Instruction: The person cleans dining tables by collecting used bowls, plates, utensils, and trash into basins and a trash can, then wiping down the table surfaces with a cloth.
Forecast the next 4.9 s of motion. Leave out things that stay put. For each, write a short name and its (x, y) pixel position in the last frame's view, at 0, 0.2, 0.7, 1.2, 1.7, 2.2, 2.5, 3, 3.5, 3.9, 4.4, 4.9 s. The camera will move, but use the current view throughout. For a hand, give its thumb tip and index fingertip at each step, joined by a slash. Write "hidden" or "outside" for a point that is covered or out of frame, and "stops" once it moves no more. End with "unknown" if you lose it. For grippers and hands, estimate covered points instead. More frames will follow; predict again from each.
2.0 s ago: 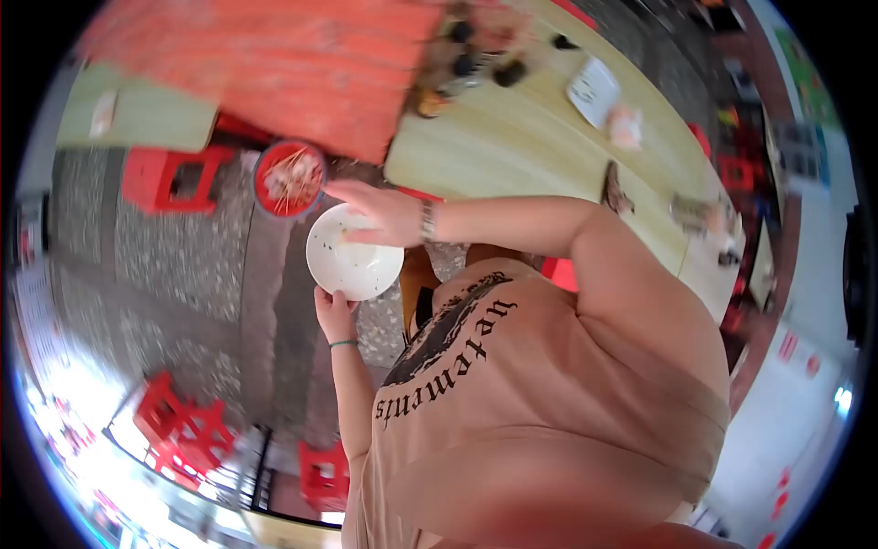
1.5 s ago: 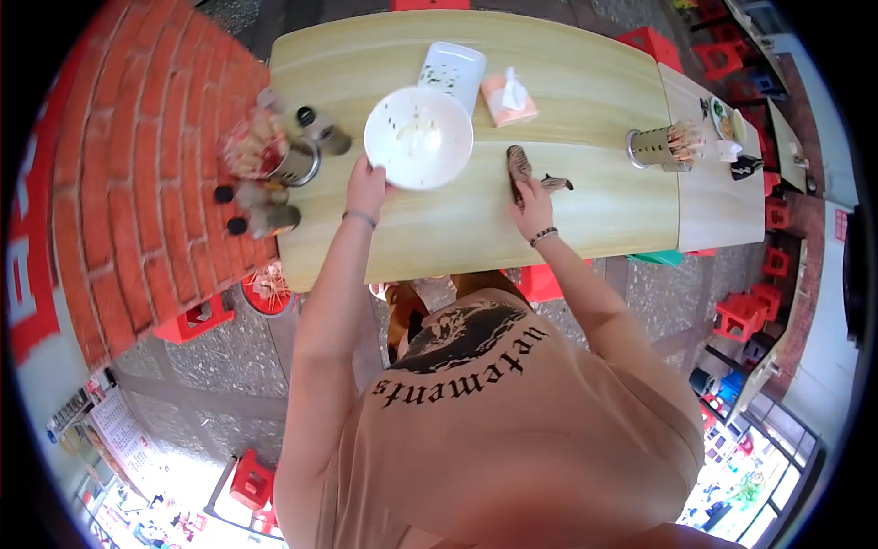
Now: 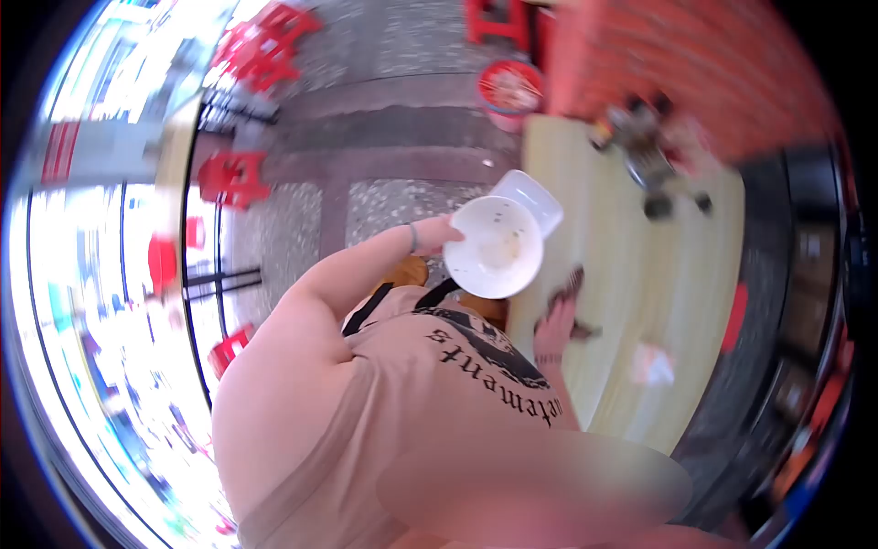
white bowl with herb flecks: (492, 247) (396, 219) (197, 236) (159, 235) (149, 263) (157, 270) (152, 270) (152, 271) (155, 271) (161, 269) (150, 296) (154, 339)
white rectangular dish with herb scraps: (530, 203) (411, 166) (182, 215) (149, 231) (141, 258) (144, 250) (148, 255) (131, 266) (131, 266) (139, 263) (126, 291) (132, 327)
brown striped cloth: (569, 302) (548, 327) (192, 223) (129, 233) (129, 255) (123, 266) (120, 272) (116, 281) (120, 266) (138, 249) (123, 279) (130, 301)
red plastic basin: (162, 264) (162, 264) (162, 264) (162, 264) (162, 264) (162, 264) (162, 264) (162, 264) (162, 264) (167, 263) (157, 295) (160, 342)
left hand: (464, 243)/(478, 224) (363, 229)/(377, 199) (191, 257)/(194, 238) (159, 250)/(162, 245) (150, 274)/(153, 271) (157, 275)/(160, 278) (153, 281)/(155, 286) (152, 283)/(156, 288) (156, 280)/(154, 284) (163, 282)/(168, 282) (155, 309)/(158, 308) (153, 344)/(158, 346)
right hand: (547, 320)/(565, 300) (546, 333)/(556, 321) (234, 187)/(236, 183) (157, 214)/(162, 218) (148, 249)/(152, 249) (141, 244)/(143, 239) (146, 249)/(148, 246) (133, 267)/(132, 269) (137, 251)/(136, 252) (151, 237)/(154, 235) (137, 269)/(140, 269) (149, 297)/(146, 296)

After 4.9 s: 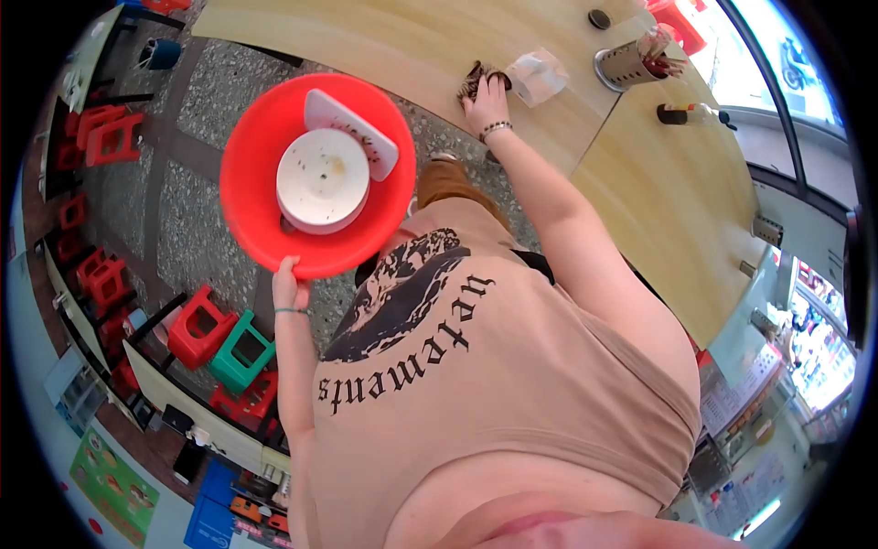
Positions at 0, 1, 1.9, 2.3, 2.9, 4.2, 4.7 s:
white bowl with herb flecks: (322, 176) (312, 233) (260, 216) (177, 189) (86, 131) (79, 94) (79, 94)
white rectangular dish with herb scraps: (353, 132) (320, 179) (241, 194) (150, 166) (71, 116) (79, 75) (79, 75)
brown striped cloth: (479, 81) (524, 60) (407, 98) (326, 62) (113, 87) (95, 153) (102, 149)
red plastic basin: (318, 176) (300, 240) (255, 217) (173, 192) (82, 135) (76, 99) (76, 99)
left hand: (298, 257)/(297, 247) (340, 335)/(335, 316) (270, 295)/(267, 285) (183, 254)/(183, 246) (77, 183)/(80, 179) (61, 286)/(62, 280) (72, 310)/(72, 307)
right hand: (471, 95)/(486, 74) (541, 117)/(554, 90) (384, 135)/(381, 115) (271, 79)/(266, 68) (78, 111)/(79, 114) (76, 179)/(78, 171) (82, 176)/(85, 169)

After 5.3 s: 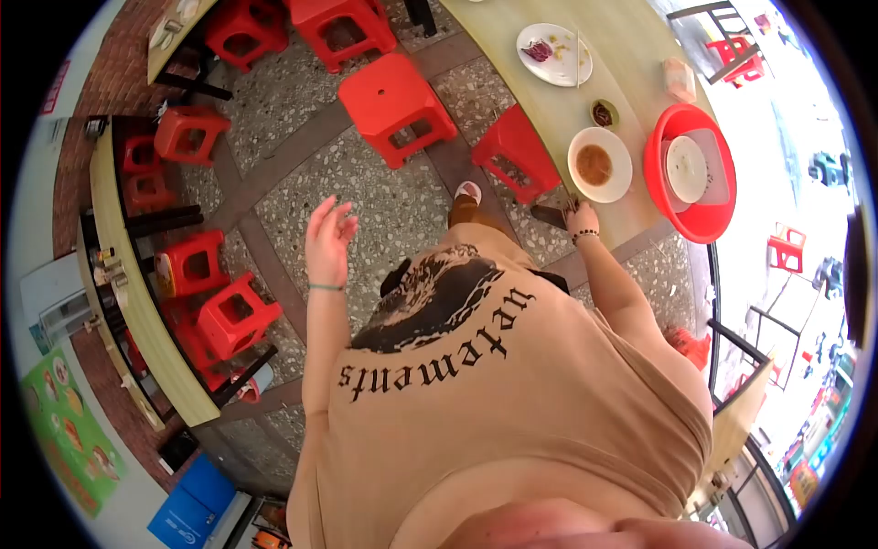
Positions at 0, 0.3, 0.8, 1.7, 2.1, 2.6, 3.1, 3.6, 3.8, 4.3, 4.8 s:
brown striped cloth: (569, 209) (551, 226) (542, 147) (562, 15) stops
white rectangular dish: hidden outside outside outside outside (552, 12) (545, 7) outside (509, 4) (498, 14) (505, 4)
pair of wooden chopsticks: hidden outside outside outside outside (590, 19) (558, 38) (588, 46) (580, 47) (587, 43) (589, 38)
left hand: (331, 219)/(333, 205) (360, 114)/(366, 107) (400, 10)/(407, 10) outside outside (530, 16)/(535, 19) (537, 13)/(537, 13) outside outside/(494, 2) (479, 3)/(478, 0) (524, 39)/(524, 41)
right hand: (571, 210)/(579, 210) (555, 216)/(561, 215) (543, 110)/(548, 114) outside (541, 9)/(539, 8) (605, 47)/(605, 52) (567, 66)/(566, 69) (587, 71)/(586, 75) (583, 73)/(582, 77) (582, 61)/(587, 64) (581, 58)/(581, 61)

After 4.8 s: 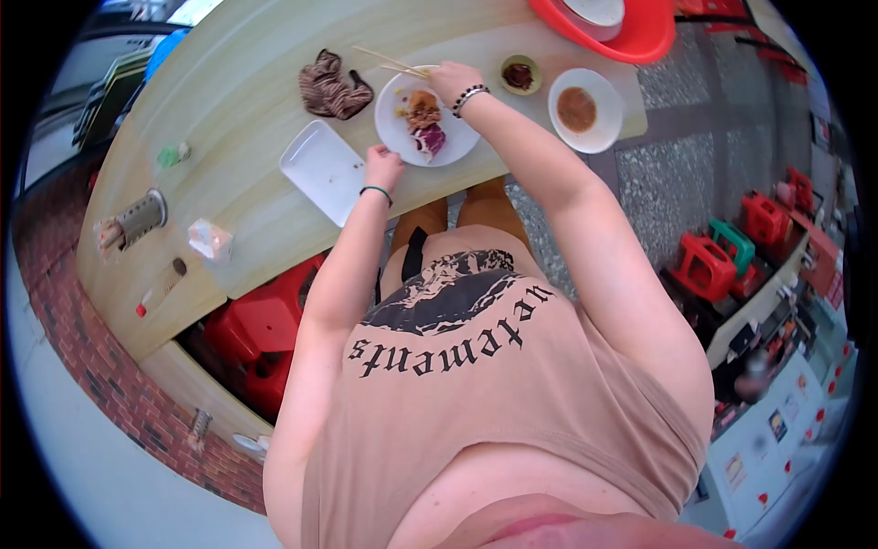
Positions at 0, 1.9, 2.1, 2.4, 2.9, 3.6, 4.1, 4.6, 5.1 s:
round white plate: (427, 118) outside outside outside stops
white soup bowl: (586, 110) (586, 110) (586, 110) (580, 111) (579, 118) (597, 80) (630, 10) outside outside
pair of wooden chopsticks: (392, 62) (665, 33) (662, 31) (652, 66) (681, 44) (686, 53) (726, 14) outside outside
pair of wooden chopsticks: (392, 62) (618, 22) (624, 20) (625, 61) (637, 26) (600, 20) outside outside outside
left hand: (396, 153)/(389, 148) outside outside (557, 127)/(546, 120) (561, 142)/(556, 128) (577, 109)/(560, 82) (630, 21)/outside (640, 0)/outside outside
right hand: (436, 85)/(437, 83) (656, 52)/(655, 54) (655, 52)/(653, 52) (650, 93)/(648, 91) (648, 47)/(647, 41) (642, 53)/(634, 46) (666, 11)/(659, 13) outside/(627, 5) (634, 10)/(638, 17)

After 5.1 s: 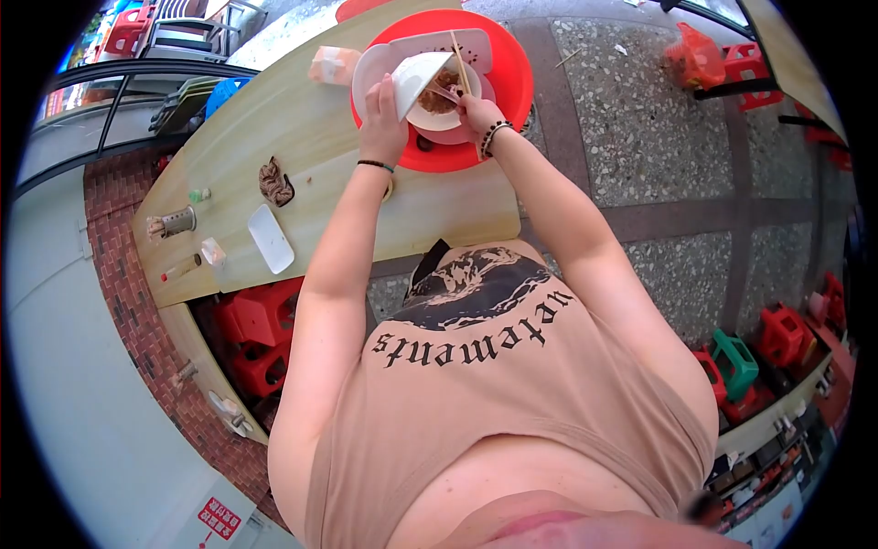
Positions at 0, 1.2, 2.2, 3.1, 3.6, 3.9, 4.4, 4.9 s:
white soup bowl: (418, 82) (378, 62) (400, 113) stops
small green sauce dish: (388, 187) (388, 187) (388, 187) (388, 187) (371, 183) (358, 182) (444, 102) (431, 43)
pair of wooden chopsticks: (461, 66) (468, 49) (545, 105) hidden hidden hidden hidden hidden
pair of wooden chopsticks: (461, 66) (468, 49) (545, 105) hidden hidden hidden hidden hidden
left hand: (408, 106)/(390, 78) (379, 87)/(353, 64) (360, 210)/(340, 190) (296, 265)/(279, 268) (275, 265)/(266, 266) (277, 263)/(270, 263) (290, 267)/(281, 272) (290, 267)/(282, 271)
right hand: (458, 107)/(461, 115) (487, 87)/(491, 94) (536, 124)/(541, 132) (509, 183)/(506, 189) (378, 190)/(381, 191) (367, 187)/(373, 188) (454, 104)/(463, 101) (437, 46)/(449, 38)

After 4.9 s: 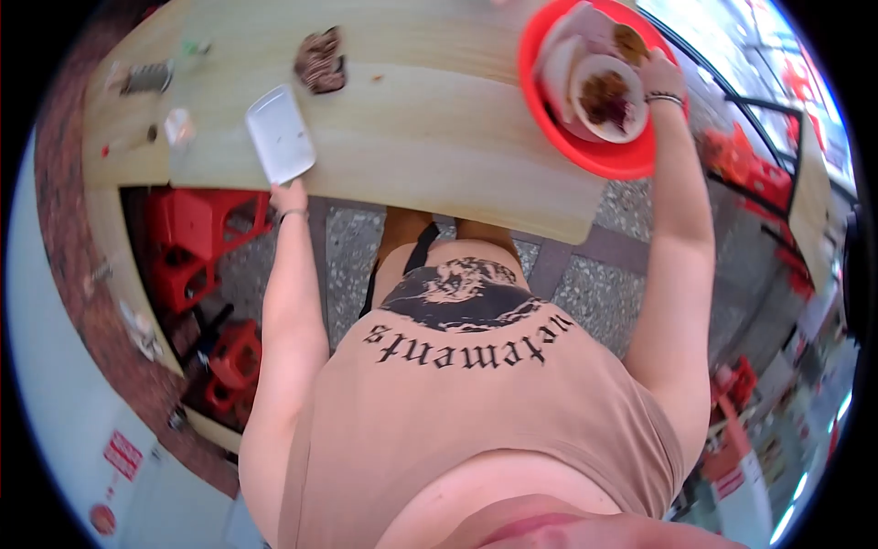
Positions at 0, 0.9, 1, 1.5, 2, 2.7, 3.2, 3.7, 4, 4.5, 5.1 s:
white bowl with herb flecks: (609, 99) (609, 99) (609, 99) (609, 99) (609, 99) (609, 99) (619, 99) (597, 86) (434, 56) (283, 99) (279, 102)
white rectangular dish with herb scraps: (601, 30) (601, 30) (601, 30) (601, 30) (601, 30) (601, 30) (627, 53) (585, 27) outside (263, 70) (258, 72)
brown striped cloth: (321, 60) (336, 46) (366, 46) (489, 124) (561, 201) (492, 64) (535, 172) (579, 200) (522, 182) (371, 171) (460, 123)
red plastic basin: (604, 86) (604, 86) (604, 86) (604, 86) (604, 86) (604, 86) (602, 91) (572, 71) (406, 52) (268, 115) (263, 116)
white rectangular dish: (280, 135) (278, 189) (274, 185) (360, 104) (458, 91) (588, 97) (589, 97) (549, 86) (386, 81) (258, 147) (255, 147)
round white plate: (556, 55) (556, 55) (556, 55) (556, 55) (556, 55) (556, 55) (555, 43) (498, 24) (307, 48) (206, 143) (203, 142)
white soup bowl: (564, 77) (564, 77) (564, 77) (564, 77) (564, 77) (564, 77) (559, 78) (512, 52) (332, 65) (224, 152) (222, 150)
left hand: (296, 179)/(278, 181) (260, 221)/(260, 216) (254, 216)/(254, 212) (294, 129)/(301, 122) (652, 57)/(641, 51) (412, 157)/(407, 127) (545, 99)/(546, 93) (505, 105)/(507, 101) (350, 129)/(355, 114) (255, 185)/(260, 179) (252, 183)/(260, 177)
right hand: (642, 56)/(653, 58) (320, 70)/(322, 48) (347, 68)/(353, 47) (496, 126)/(500, 108) (571, 209)/(573, 190) (493, 78)/(491, 62) (544, 180)/(539, 159) (586, 202)/(591, 184) (532, 187)/(528, 167) (373, 192)/(360, 175) (450, 145)/(447, 126)

